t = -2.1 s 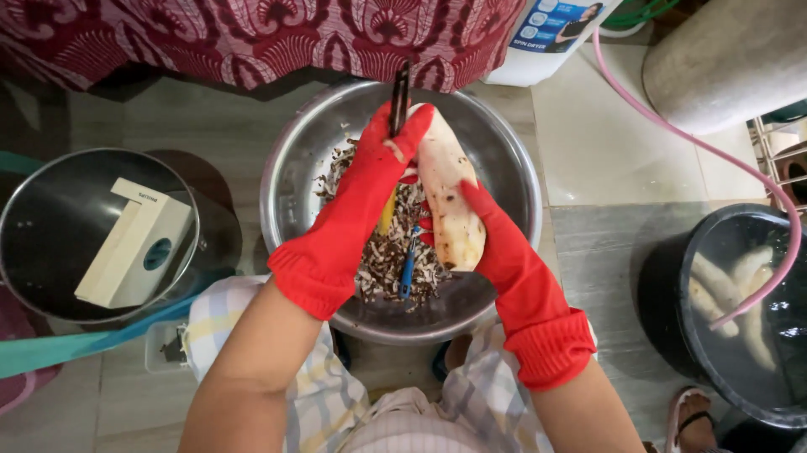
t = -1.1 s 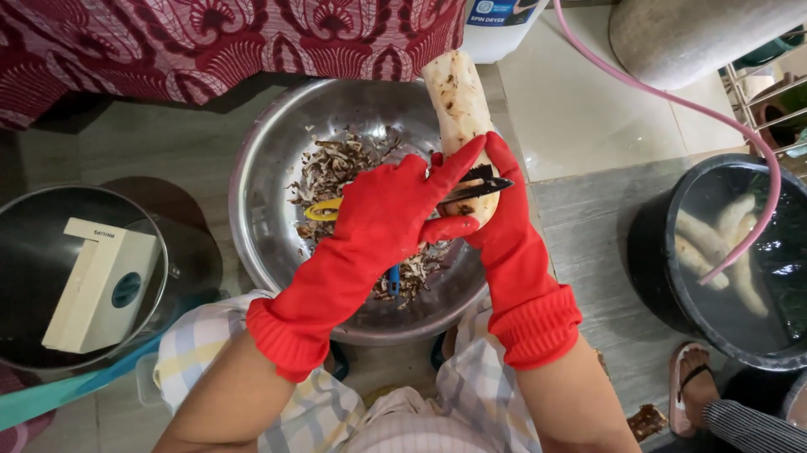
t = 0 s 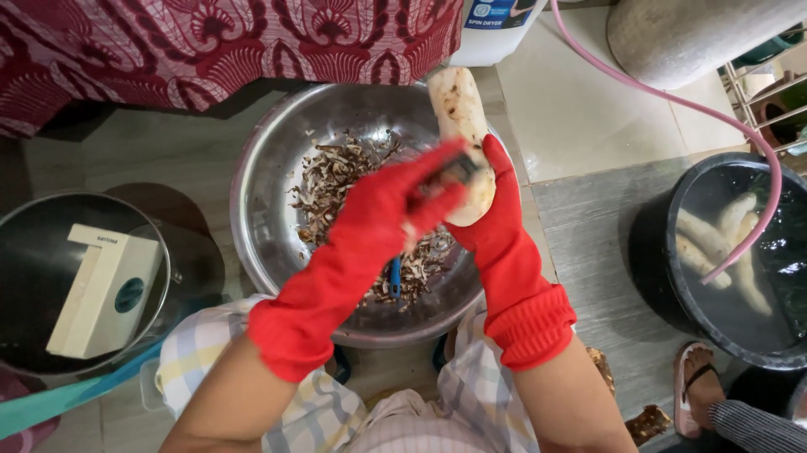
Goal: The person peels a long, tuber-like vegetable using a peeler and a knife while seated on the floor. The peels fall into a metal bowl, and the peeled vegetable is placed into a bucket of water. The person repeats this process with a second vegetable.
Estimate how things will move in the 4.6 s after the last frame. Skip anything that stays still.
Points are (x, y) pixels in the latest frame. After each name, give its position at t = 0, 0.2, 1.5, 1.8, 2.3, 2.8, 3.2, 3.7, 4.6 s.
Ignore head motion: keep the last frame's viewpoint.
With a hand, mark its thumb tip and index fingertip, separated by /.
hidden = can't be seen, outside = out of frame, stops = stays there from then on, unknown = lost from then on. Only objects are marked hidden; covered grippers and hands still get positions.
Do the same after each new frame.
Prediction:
peeled white tuber: (463, 141) (471, 130) (467, 135) (468, 135) (471, 135) (475, 137) (478, 142) (485, 137) (439, 175)
yellow-handled metal peeler knife: (416, 191) (405, 164) (435, 216) (433, 210) (435, 217) (433, 207) (427, 199) (445, 203) (396, 177)
left hand: (458, 195)/(454, 139) (422, 172)/(429, 125) (479, 249)/(491, 158) (479, 250)/(487, 147) (474, 238)/(490, 169) (475, 236)/(482, 157) (467, 229)/(466, 133) (486, 224)/(483, 141) (408, 184)/(411, 157)
right hand: (496, 134)/(447, 135) (505, 137)/(472, 122) (478, 178)/(465, 190) (475, 163)/(452, 172) (493, 139)/(433, 149) (495, 136)/(442, 151) (506, 147)/(459, 138) (515, 143)/(455, 126) (435, 182)/(433, 165)

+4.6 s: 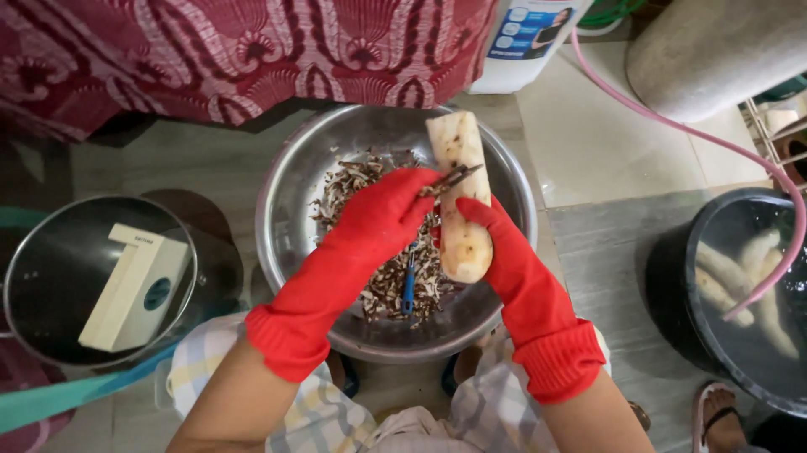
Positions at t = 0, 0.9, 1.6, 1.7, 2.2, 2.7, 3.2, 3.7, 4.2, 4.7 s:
peeled white tuber: (463, 195) (455, 222) (465, 222) (468, 221) (462, 226) (471, 212) (482, 240) (485, 252) (488, 243) (492, 234)
yellow-handled metal peeler knife: (422, 195) (374, 182) (405, 194) (412, 210) (399, 190) (406, 191) (418, 201) (405, 202) (402, 198) (426, 225)
left hand: (433, 202)/(438, 176) (391, 171)/(392, 167) (423, 194)/(424, 155) (440, 211)/(445, 169) (429, 174)/(418, 151) (422, 182)/(419, 150) (454, 208)/(445, 130) (439, 211)/(441, 150) (436, 202)/(437, 150) (456, 232)/(467, 165)
right hand: (459, 202)/(457, 185) (434, 233)/(464, 190) (435, 235)/(469, 190) (435, 233)/(472, 188) (432, 241)/(476, 189) (468, 212)/(465, 201) (510, 217)/(454, 233) (511, 215)/(450, 242) (510, 210)/(453, 234) (512, 202)/(457, 227)

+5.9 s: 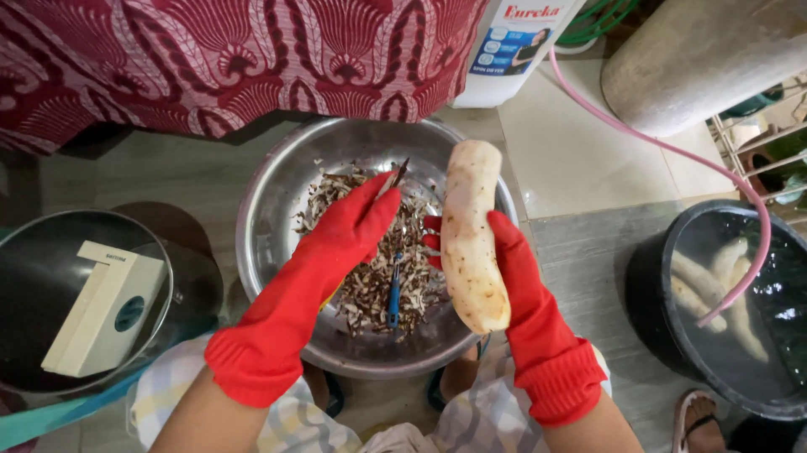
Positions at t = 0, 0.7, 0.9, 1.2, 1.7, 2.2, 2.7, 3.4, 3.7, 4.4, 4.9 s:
peeled white tuber: (470, 237) (496, 240) (499, 233) (491, 229) (497, 232) (469, 246) (504, 227) (526, 215) (512, 222) (520, 220) (538, 223)
yellow-handled metal peeler knife: (371, 211) (430, 260) (442, 256) (443, 227) (426, 257) (415, 195) (445, 272) (458, 287) (459, 240) (460, 291) (467, 289)
left hand: (394, 192)/(393, 177) (460, 268)/(470, 208) (476, 257)/(471, 200) (472, 215)/(473, 183) (455, 270)/(467, 202) (437, 186)/(437, 148) (475, 282)/(478, 219) (484, 302)/(487, 235) (489, 236)/(482, 211) (486, 304)/(490, 238) (490, 308)/(498, 240)
right hand: (499, 202)/(437, 213) (523, 198)/(460, 197) (523, 197)/(463, 197) (510, 214)/(476, 191) (513, 192)/(458, 186) (488, 205)/(436, 214) (510, 189)/(468, 202) (544, 194)/(497, 193) (538, 180)/(492, 191) (554, 190)/(500, 189) (572, 187)/(522, 182)

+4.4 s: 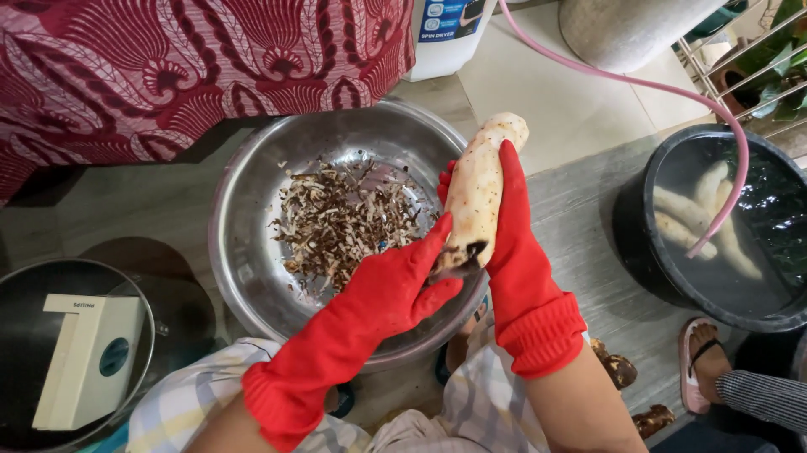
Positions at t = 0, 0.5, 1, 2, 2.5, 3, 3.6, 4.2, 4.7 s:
peeled white tuber: (478, 191) (492, 192) (470, 192) (654, 225) (680, 252) (685, 266) stops
curved brown unpeeled tuber: (617, 370) (617, 370) (617, 370) (617, 370) (617, 370) (617, 370) (617, 370) (619, 380) (701, 221)
yellow-handled metal peeler knife: (429, 274) (436, 272) (373, 229) (331, 308) (340, 303) (347, 299) (333, 313) (338, 313) (365, 226)
left hand: (457, 283)/(451, 215) (461, 287)/(459, 216) (398, 187)/(384, 157) (361, 278)/(351, 295) unknown
right hand: (513, 152)/(460, 160) (529, 146)/(479, 150) (496, 153)/(458, 157) (677, 216)/(635, 212) (697, 239)/(684, 247) (649, 273)/(642, 276) (573, 387)/(583, 391) (577, 370)/(583, 368) (650, 204)/(662, 176)

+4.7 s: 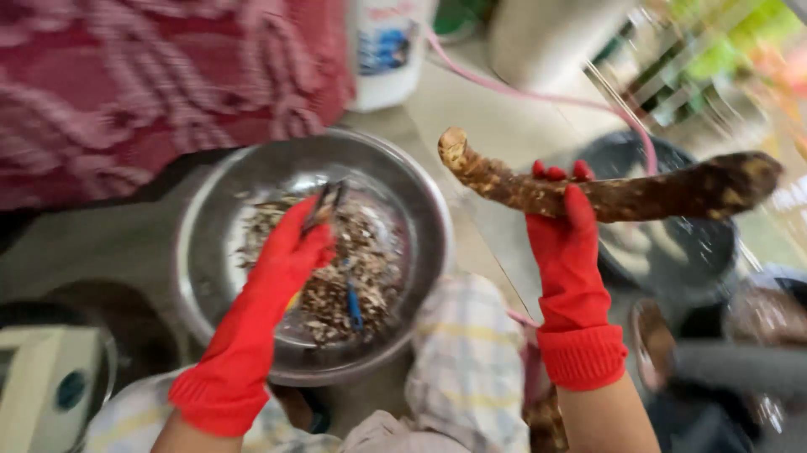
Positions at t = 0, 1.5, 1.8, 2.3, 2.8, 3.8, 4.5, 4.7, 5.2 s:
curved brown unpeeled tuber: (605, 199) (413, 143) (416, 144) (363, 175) (333, 200) (338, 198) (339, 193) (343, 192) (352, 181)
yellow-handled metal peeler knife: (314, 233) (277, 179) (279, 184) (236, 172) (274, 185) (283, 184) (288, 190) (294, 193) (224, 166)
left hand: (324, 225)/(321, 201) (288, 178)/(247, 131) (287, 180)/(258, 140) (202, 153)/(201, 105) (310, 210)/(244, 104) (324, 209)/(246, 113) (315, 200)/(269, 130) (316, 194)/(277, 129) (230, 164)/(195, 106)
right hand: (571, 190)/(580, 164) (397, 162)/(412, 129) (392, 162)/(407, 129) (364, 196)/(369, 168) (350, 221)/(349, 193) (354, 206)/(363, 177) (356, 201)/(368, 174) (357, 201)/(369, 169) (348, 205)/(372, 165)

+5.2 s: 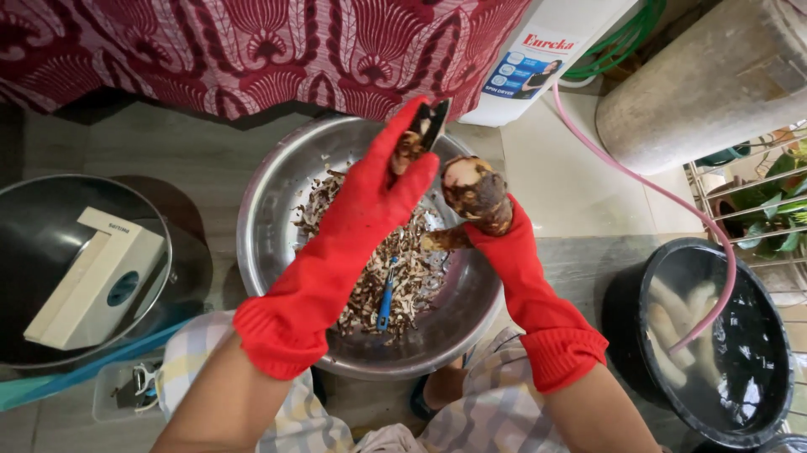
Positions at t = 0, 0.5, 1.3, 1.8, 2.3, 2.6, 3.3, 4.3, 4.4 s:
curved brown unpeeled tuber: (479, 211) (469, 218) (496, 211) (517, 209) (533, 209) (528, 211) (488, 245) (466, 264) (462, 261)
yellow-handled metal peeler knife: (401, 161) (431, 186) (382, 170) (346, 279) (354, 299) stops
blue peeler: (386, 299) (386, 299) (386, 299) (386, 299) (385, 282) (382, 290) (460, 184) (437, 178) (400, 160)
left hand: (438, 167)/(422, 107) (478, 212)/(459, 115) (403, 162)/(394, 136) (362, 277)/(349, 256) (382, 299)/(379, 298) (384, 308)/(377, 307) (450, 227)/(443, 191) (422, 213)/(415, 205) (395, 181)/(384, 179)
right hand: (452, 228)/(484, 201) (452, 231)/(463, 201) (461, 229)/(475, 206) (485, 230)/(505, 202) (502, 234)/(512, 208) (500, 230)/(517, 203) (468, 240)/(488, 194) (444, 254)/(463, 210) (440, 266)/(460, 217)

